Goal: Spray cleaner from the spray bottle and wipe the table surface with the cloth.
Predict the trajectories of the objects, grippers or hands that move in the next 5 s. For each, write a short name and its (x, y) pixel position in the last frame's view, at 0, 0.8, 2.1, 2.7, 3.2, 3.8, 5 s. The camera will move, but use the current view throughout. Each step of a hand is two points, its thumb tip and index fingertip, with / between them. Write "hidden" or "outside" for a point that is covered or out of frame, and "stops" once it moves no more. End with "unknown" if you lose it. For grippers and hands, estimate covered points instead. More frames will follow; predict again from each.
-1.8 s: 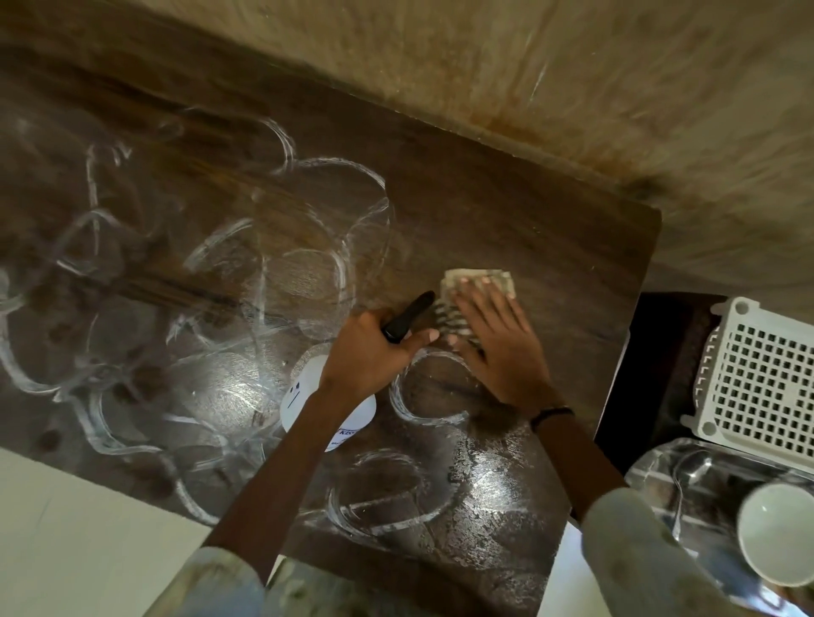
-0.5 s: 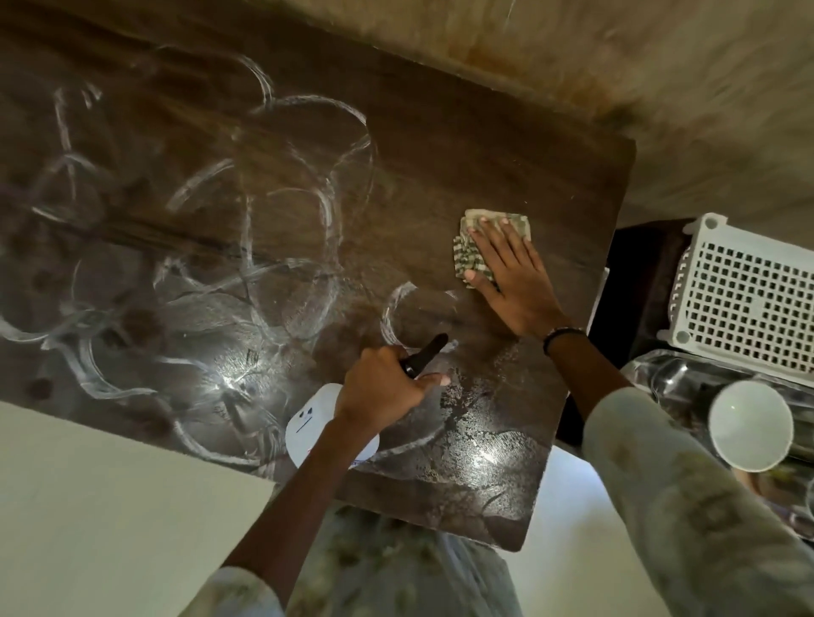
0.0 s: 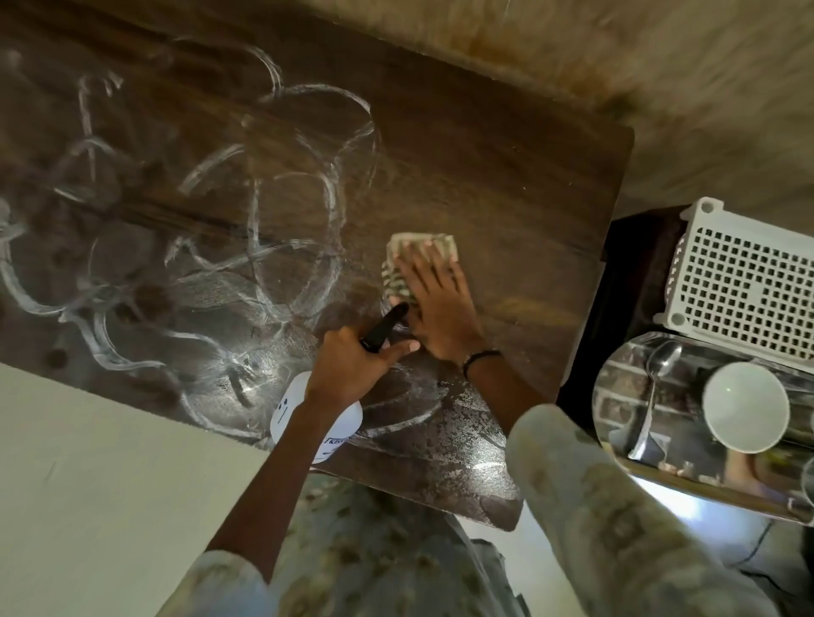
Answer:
white spray bottle with black nozzle: (341, 417) (334, 448) (298, 555) (264, 567) (211, 574) (238, 601) (219, 545)
folded beige checked cloth: (418, 266) (430, 327) (427, 349) (429, 362) (436, 449) (378, 436) (370, 418)
left hand: (414, 342)/(388, 345) (404, 374)/(380, 370) (366, 462)/(336, 478) (328, 473)/(306, 477) (341, 520)/(304, 528) (307, 498)/(278, 511) (281, 451)/(264, 457)
right hand: (398, 297)/(401, 256) (417, 364)/(414, 320) (401, 375)/(412, 331) (403, 388)/(417, 346) (416, 478)/(427, 433) (354, 469)/(362, 424) (352, 443)/(359, 398)

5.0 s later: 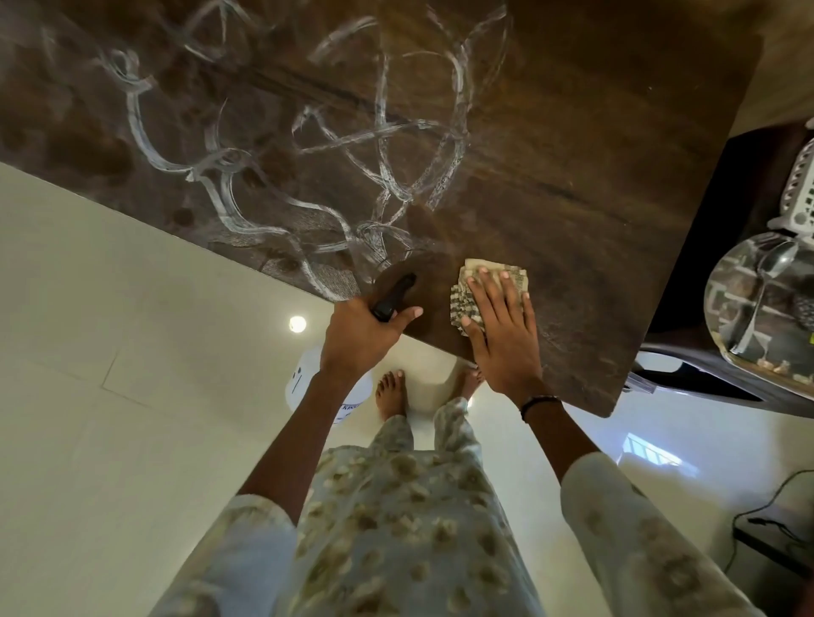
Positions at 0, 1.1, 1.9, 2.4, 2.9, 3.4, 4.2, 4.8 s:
white spray bottle with black nozzle: (356, 388) (332, 336) (372, 268) (366, 239) (357, 213) (353, 194) (377, 150) (365, 118)
folded beige checked cloth: (488, 295) (438, 259) (490, 233) (509, 210) (445, 154) (447, 114) (528, 103) (470, 93)
left hand: (417, 308)/(395, 317) (398, 257)/(370, 268) (451, 201)/(426, 212) (441, 175)/(410, 191) (425, 148)/(408, 158) (419, 122)/(399, 130) (447, 67)/(413, 97) (432, 33)/(409, 57)
right hand: (471, 317)/(476, 278) (423, 291)/(424, 250) (467, 256)/(479, 218) (487, 233)/(498, 195) (424, 184)/(427, 146) (421, 140)/(428, 101) (505, 122)/(514, 89) (459, 123)/(454, 86)

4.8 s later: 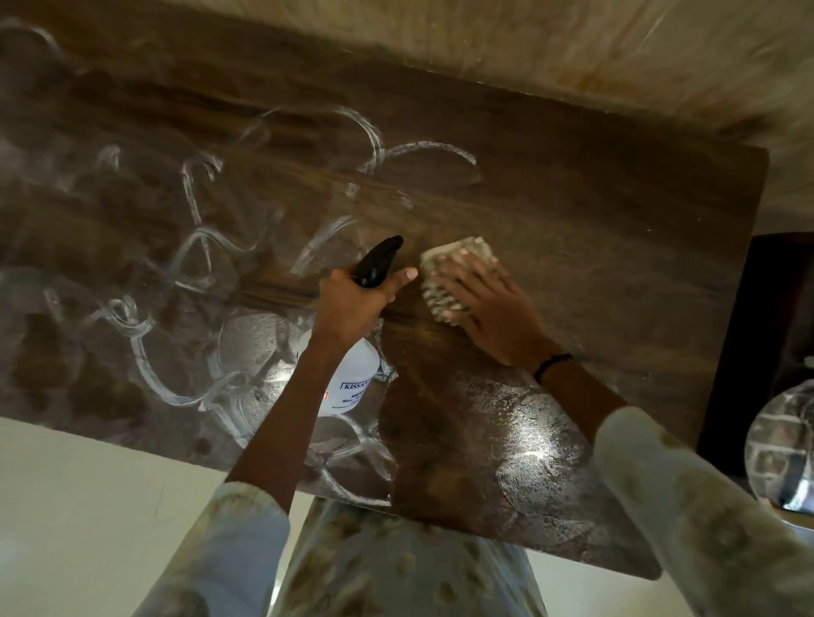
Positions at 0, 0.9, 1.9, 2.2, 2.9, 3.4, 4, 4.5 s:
white spray bottle with black nozzle: (357, 363) (355, 290) (289, 249) (275, 239) (244, 251) (243, 323) (223, 339) (217, 362)
folded beige checked cloth: (458, 276) (488, 224) (457, 140) (392, 86) (319, 94) (430, 175) (312, 216) (347, 197)
left hand: (411, 270)/(391, 277) (422, 198)/(393, 205) (340, 153)/(324, 171) (324, 141)/(312, 164) (293, 154)/(285, 171) (320, 254)/(293, 269) (289, 264)/(278, 256) (274, 281)/(268, 273)
right hand: (452, 309)/(441, 270) (470, 251)/(476, 212) (439, 166)/(444, 131) (367, 116)/(376, 78) (304, 127)/(303, 90) (409, 201)/(421, 161) (298, 251)/(297, 217) (321, 225)/(332, 188)

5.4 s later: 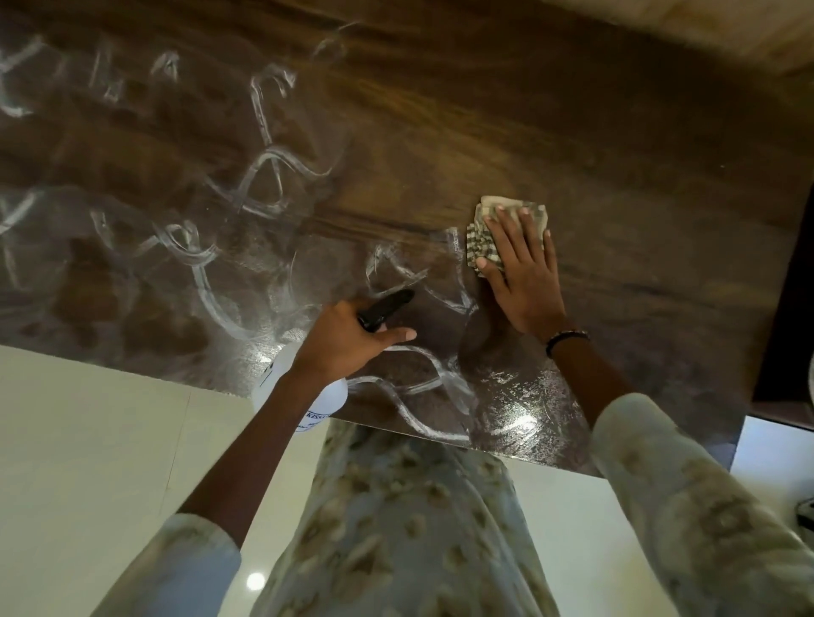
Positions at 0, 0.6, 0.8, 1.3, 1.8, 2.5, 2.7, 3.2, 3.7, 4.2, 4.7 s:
white spray bottle with black nozzle: (329, 394) (312, 397) (312, 403) (301, 425) (318, 497) (275, 476) (267, 483) (279, 499) (251, 514) (239, 487) (227, 474)
folded beige checked cloth: (506, 232) (399, 276) (473, 289) (427, 309) (485, 347) (477, 379) (477, 392) (460, 416) (431, 399) (430, 398) (389, 327)
left hand: (413, 332)/(385, 335) (379, 315)/(364, 305) (377, 319)/(360, 316) (368, 342)/(351, 328) (400, 433)/(387, 427) (402, 474)/(369, 460) (390, 463)/(360, 455) (367, 437)/(342, 428) (345, 456)/(318, 455) (328, 419)/(300, 410) (309, 399)/(298, 374)
right hand: (485, 258)/(493, 217) (391, 317)/(382, 279) (463, 322)/(454, 281) (422, 345)/(411, 307) (468, 378)/(472, 335) (463, 411)/(465, 367) (460, 423)/(464, 381) (445, 447)/(447, 404) (417, 430)/(416, 388) (413, 426)/(418, 388) (369, 354)/(373, 313)

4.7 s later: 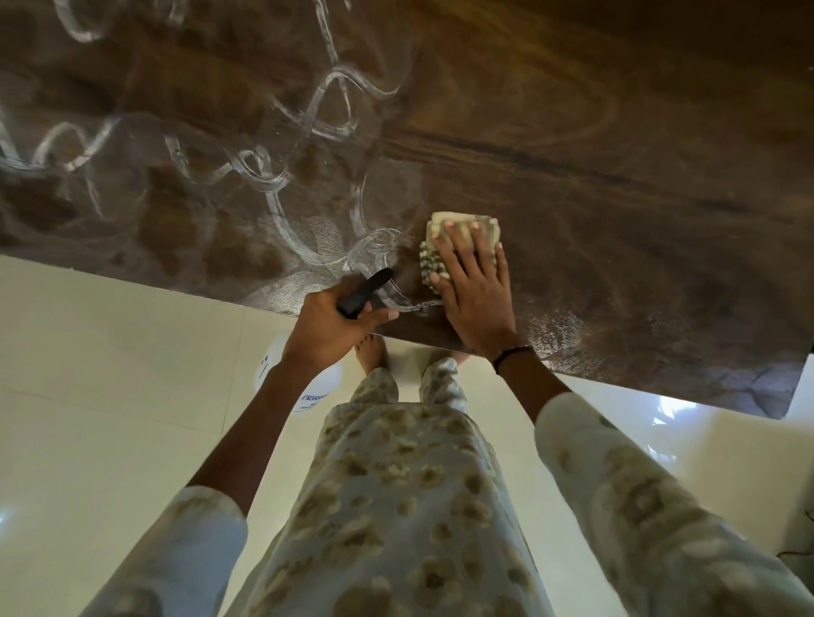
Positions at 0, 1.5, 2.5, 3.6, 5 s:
white spray bottle with black nozzle: (322, 380) (248, 426) (243, 391) (302, 314) (299, 219)
folded beige checked cloth: (460, 248) (436, 292) (324, 245) (458, 209) (438, 128)
left hand: (394, 311)/(379, 291) (315, 354)/(287, 360) (291, 307)/(274, 310) (369, 231)/(342, 247) (360, 133)/(341, 148)
right hand: (442, 275)/(443, 235) (424, 318)/(421, 281) (309, 278)/(304, 240) (444, 234)/(446, 195) (424, 160)/(422, 115)

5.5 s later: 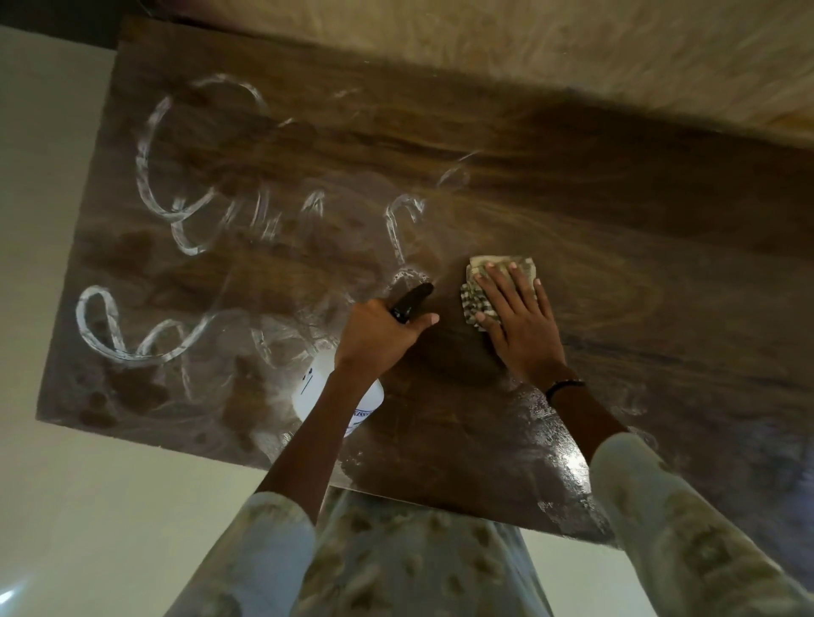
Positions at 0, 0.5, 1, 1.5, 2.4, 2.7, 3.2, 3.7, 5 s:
white spray bottle with black nozzle: (366, 393) (344, 362) (338, 337) (362, 289) (344, 262) (345, 250) (334, 242) (312, 245) (264, 247)
folded beige checked cloth: (499, 290) (431, 279) (425, 234) (495, 223) (477, 181) (477, 100) (510, 107) (439, 146) (347, 92)
left hand: (435, 314)/(407, 327) (403, 281)/(377, 292) (399, 259)/(373, 271) (435, 221)/(407, 229) (399, 184)/(377, 197) (402, 172)/(381, 186) (388, 159)/(368, 174) (370, 158)/(344, 175) (311, 161)/(289, 180)
right hand: (484, 313)/(485, 276) (427, 311)/(417, 272) (409, 264)/(410, 228) (480, 245)/(482, 211) (467, 207)/(463, 171) (453, 121)/(463, 87) (485, 120)/(501, 89) (429, 171)/(425, 137) (328, 118)/(333, 86)

